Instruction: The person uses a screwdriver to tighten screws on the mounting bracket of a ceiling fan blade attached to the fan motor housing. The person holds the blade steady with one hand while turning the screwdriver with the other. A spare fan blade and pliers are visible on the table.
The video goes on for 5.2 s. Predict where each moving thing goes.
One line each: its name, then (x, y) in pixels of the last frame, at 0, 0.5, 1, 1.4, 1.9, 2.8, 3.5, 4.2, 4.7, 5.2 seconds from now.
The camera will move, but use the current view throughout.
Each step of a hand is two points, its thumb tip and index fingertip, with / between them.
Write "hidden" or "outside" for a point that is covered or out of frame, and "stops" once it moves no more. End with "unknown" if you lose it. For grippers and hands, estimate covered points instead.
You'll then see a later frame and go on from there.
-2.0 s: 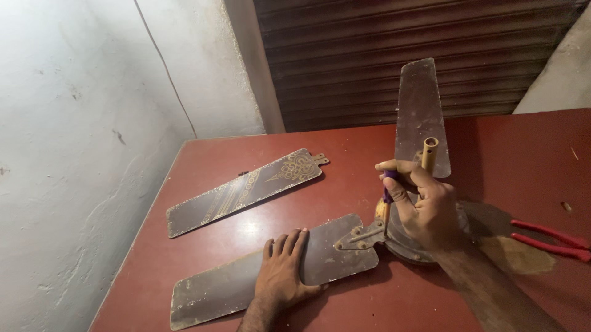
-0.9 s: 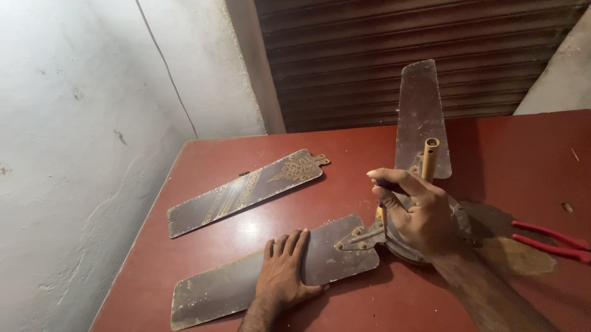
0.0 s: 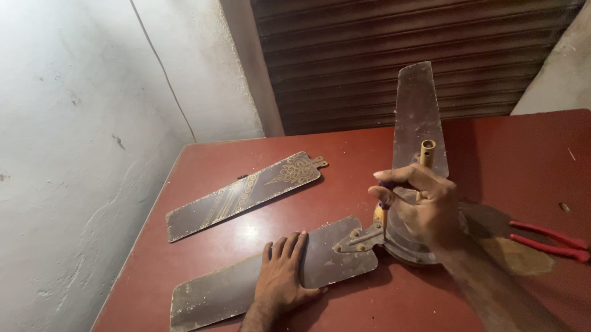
purple-handled screwdriver: (385, 206) (385, 202) (388, 201) (393, 202) (396, 202) (402, 200) (401, 201) (406, 201) stops
right hand: (373, 190)/(380, 180) (381, 184)/(381, 174) (388, 183)/(383, 171) (392, 185)/(392, 176) (393, 180)/(397, 173) (408, 178)/(401, 167) (404, 178)/(399, 167) (405, 186)/(414, 168) (410, 180)/(412, 163) (400, 181)/(412, 169)

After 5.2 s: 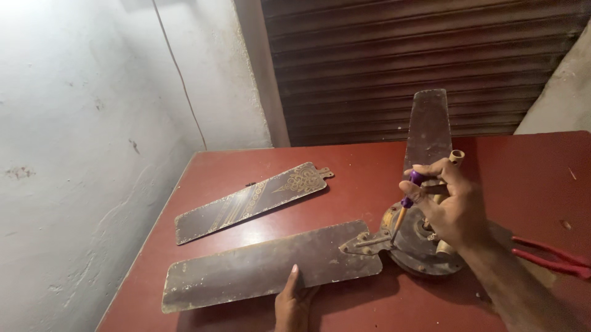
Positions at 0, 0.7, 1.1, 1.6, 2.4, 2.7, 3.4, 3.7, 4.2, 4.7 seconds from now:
right hand: (404, 186)/(415, 176) (413, 178)/(418, 174) (415, 177)/(416, 170) (405, 181)/(411, 174) (409, 189)/(415, 172) (409, 188)/(416, 172) (408, 191)/(411, 174) (402, 185)/(416, 177) stops

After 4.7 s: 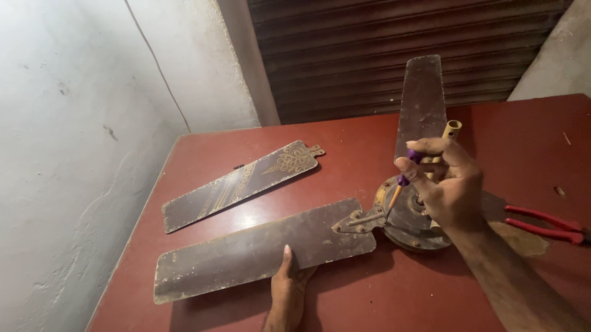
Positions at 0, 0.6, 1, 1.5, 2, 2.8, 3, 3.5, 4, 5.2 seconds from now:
right hand: (400, 163)/(409, 150) (404, 160)/(405, 152) (404, 159)/(405, 147) (398, 161)/(406, 153) (403, 159)/(411, 144) (398, 158)/(408, 152) (401, 156)/(408, 149) (405, 157)/(407, 148) (400, 154)/(406, 149) (406, 152)/(412, 147)

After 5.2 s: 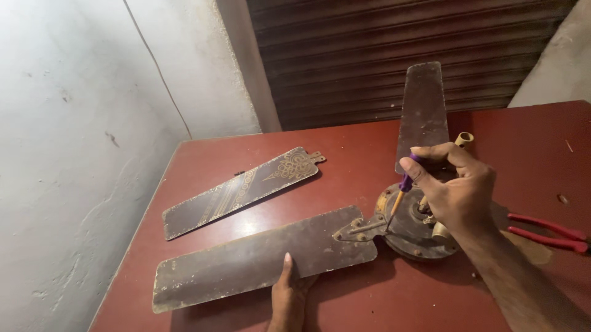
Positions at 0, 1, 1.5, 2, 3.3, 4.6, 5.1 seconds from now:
right hand: (409, 160)/(415, 155) (398, 168)/(410, 158) (403, 163)/(406, 153) (398, 173)/(411, 157) (413, 159)/(412, 153) (405, 162)/(405, 149) (404, 166)/(406, 159)

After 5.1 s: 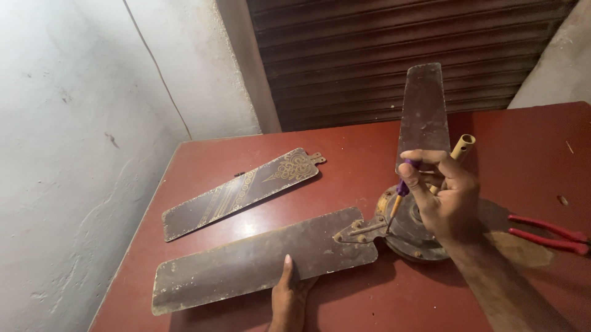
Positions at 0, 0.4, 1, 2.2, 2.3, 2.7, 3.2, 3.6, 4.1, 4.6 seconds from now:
right hand: (404, 167)/(406, 160) (401, 169)/(409, 160) (408, 162)/(409, 150) (406, 166)/(408, 158) (408, 166)/(411, 157) (401, 175)/(413, 165) (409, 167)/(410, 160) (418, 163)/(413, 154) (401, 171)/(411, 162) (417, 166)/(417, 152)

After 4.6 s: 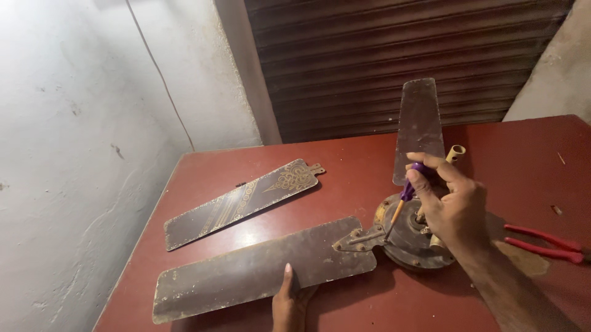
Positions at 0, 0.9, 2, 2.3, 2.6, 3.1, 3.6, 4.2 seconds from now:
purple-handled screwdriver: (406, 195) hidden (422, 315) stops
right hand: (412, 174)/(412, 161) (395, 293)/(382, 282) (390, 322)/(385, 306) (395, 256)/(399, 239) (389, 249)/(397, 235) (391, 248)/(396, 239) (389, 245)/(393, 238) (390, 248)/(390, 236)

